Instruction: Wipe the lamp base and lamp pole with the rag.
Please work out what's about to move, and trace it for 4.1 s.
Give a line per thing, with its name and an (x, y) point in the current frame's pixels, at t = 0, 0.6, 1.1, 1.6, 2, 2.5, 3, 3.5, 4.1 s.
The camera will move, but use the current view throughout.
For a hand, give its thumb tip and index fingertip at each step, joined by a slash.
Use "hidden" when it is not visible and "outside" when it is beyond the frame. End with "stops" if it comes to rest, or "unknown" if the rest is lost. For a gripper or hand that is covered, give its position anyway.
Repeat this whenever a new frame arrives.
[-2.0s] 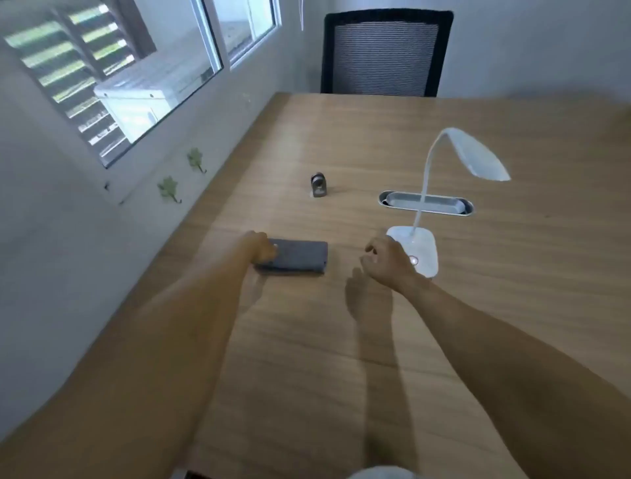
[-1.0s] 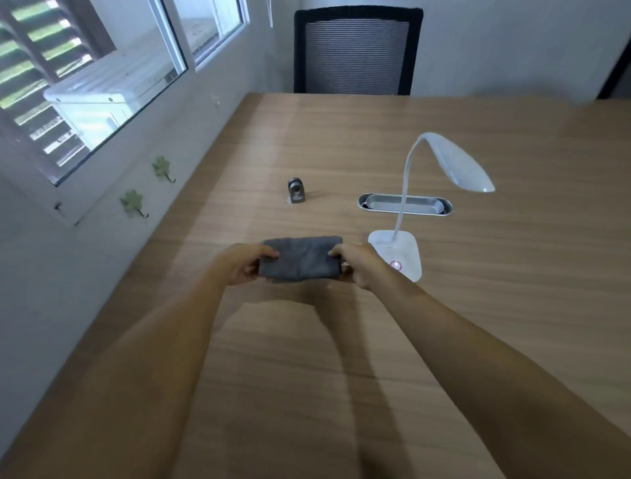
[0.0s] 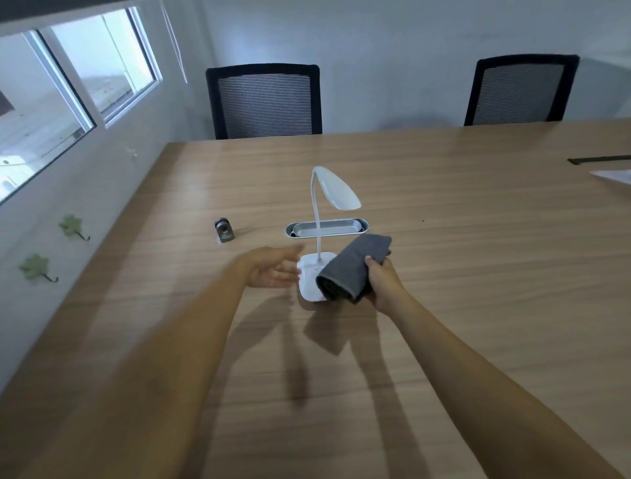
folded gray rag: (352, 268) (336, 280) (359, 282) (296, 288) (292, 292) (280, 276) (319, 282) (325, 262) (343, 268)
left hand: (307, 247)/(304, 263) (327, 154)/(330, 188) (319, 157)/(323, 189) stops
right hand: (365, 256)/(364, 251) (343, 276)/(350, 270) (368, 280)/(366, 278) (311, 289)/(295, 281) (301, 285)/(284, 276) (289, 273)/(283, 273) (319, 275)/(315, 274) (332, 257)/(334, 257) (351, 256)/(352, 260)

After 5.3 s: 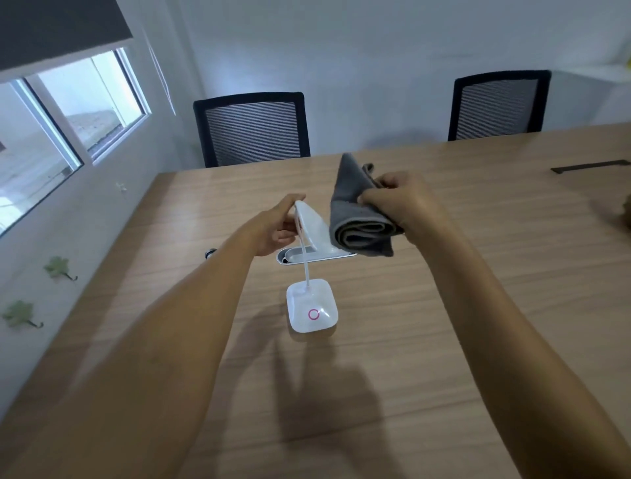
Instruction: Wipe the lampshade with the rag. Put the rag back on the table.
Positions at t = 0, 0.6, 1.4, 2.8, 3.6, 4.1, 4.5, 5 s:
folded gray rag: (357, 209) (333, 214) (363, 208) (280, 307) (295, 322) (329, 316) (317, 330) (268, 319)
left hand: (308, 199)/(307, 225) (311, 198)/(310, 221) (309, 199)/(308, 224) (305, 195)/(302, 219) (303, 200)/(302, 222) (277, 219)/(280, 250) (277, 319)/(283, 307) (235, 303)/(239, 301)
right hand: (362, 199)/(363, 199) (341, 197)/(355, 201) (366, 199)/(385, 202) (292, 306)/(289, 302) (305, 331)/(297, 325) (332, 306)/(319, 300) (322, 321)/(308, 316) (295, 329)/(295, 324)

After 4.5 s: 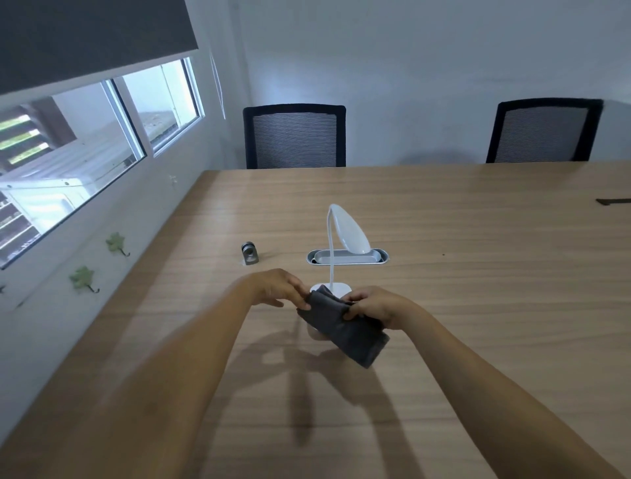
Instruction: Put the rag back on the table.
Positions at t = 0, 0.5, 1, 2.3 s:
folded gray rag: (342, 326) (298, 310) (225, 329) (217, 343)
left hand: (307, 310)/(313, 300) (269, 291)/(272, 289) (194, 324)/(190, 325) (291, 341)/(284, 322)
right hand: (348, 318)/(335, 311) (322, 322)/(321, 318) (254, 328)/(260, 323) (381, 340)/(386, 328)

